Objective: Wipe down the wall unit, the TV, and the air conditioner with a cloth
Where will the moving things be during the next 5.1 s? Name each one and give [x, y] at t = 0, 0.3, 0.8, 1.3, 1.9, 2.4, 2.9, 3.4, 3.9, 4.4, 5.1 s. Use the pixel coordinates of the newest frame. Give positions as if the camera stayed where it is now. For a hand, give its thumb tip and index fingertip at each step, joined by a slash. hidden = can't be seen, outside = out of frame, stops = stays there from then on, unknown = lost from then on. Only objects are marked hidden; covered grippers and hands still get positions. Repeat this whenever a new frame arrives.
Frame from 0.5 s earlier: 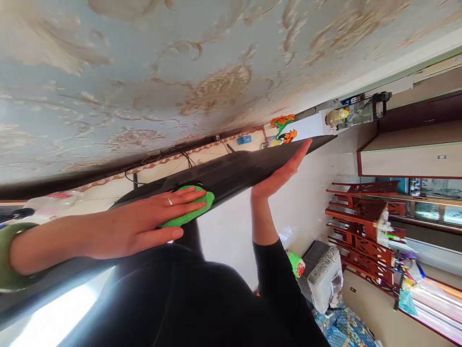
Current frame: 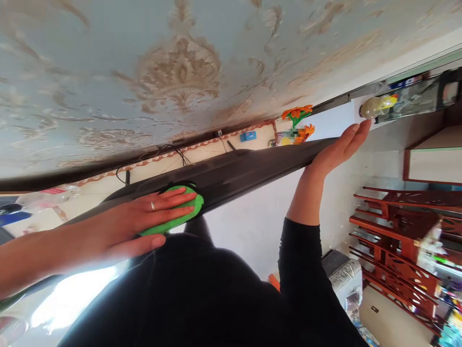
green cleaning cloth: [177, 209] [231, 186] [295, 156] [254, 173] [310, 149] [313, 148] [328, 142] [346, 132] [349, 132] [353, 133] [282, 150]
left hand: [162, 241]/[194, 209] [222, 213]/[249, 185] [297, 173]/[305, 159] [249, 198]/[269, 173] [322, 160]/[316, 148] [320, 161]/[314, 148] [334, 161]/[337, 142] [348, 153]/[357, 134] [356, 148]/[360, 134] [366, 144]/[359, 132] [278, 151]/[289, 143]
right hand: [359, 130]/[368, 125] [358, 133]/[365, 120] [363, 142]/[369, 113] [363, 150]/[372, 117] [357, 151]/[387, 118] [399, 130]/[389, 111] [397, 113]/[377, 90] [402, 114]/[388, 87] [406, 119]/[404, 82] [405, 123]/[399, 90] [385, 117]/[370, 93]

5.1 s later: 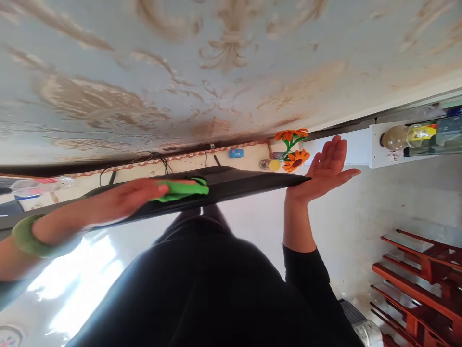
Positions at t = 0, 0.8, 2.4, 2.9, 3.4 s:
green cleaning cloth: [180, 190] [243, 138] [292, 168] [254, 172] hidden
left hand: [170, 191]/[198, 182] [174, 231]/[186, 148] unknown
right hand: [341, 166]/[333, 132] [260, 136]/[241, 128] [302, 167]/[284, 169] [264, 173]/[243, 177] unknown

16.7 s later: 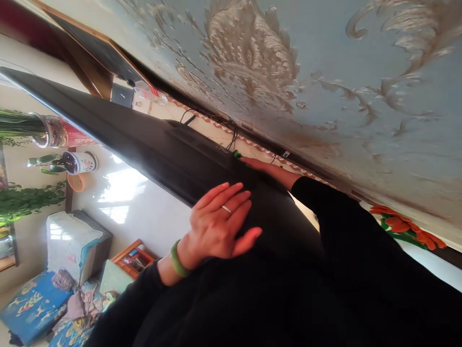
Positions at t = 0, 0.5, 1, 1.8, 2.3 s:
green cleaning cloth: hidden hidden [231, 159] [239, 168] hidden
left hand: [257, 227]/[255, 206] [257, 229]/[255, 203] [237, 203]/[234, 176] [222, 187]/[224, 159] [218, 189]/[220, 153]

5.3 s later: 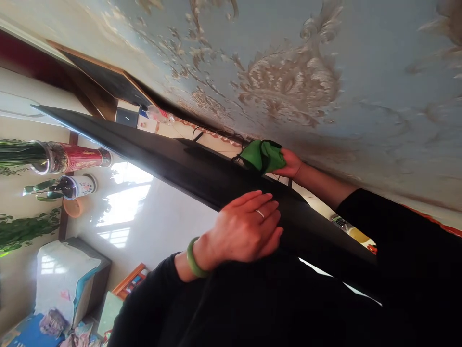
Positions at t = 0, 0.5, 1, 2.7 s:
green cleaning cloth: [261, 156] [254, 146] [257, 146] hidden
left hand: [280, 229]/[281, 215] [214, 180]/[228, 170] [216, 180]/[227, 166] [221, 182]/[227, 169]
right hand: [265, 147]/[260, 153] [254, 148]/[247, 142] [262, 133]/[252, 141] unknown

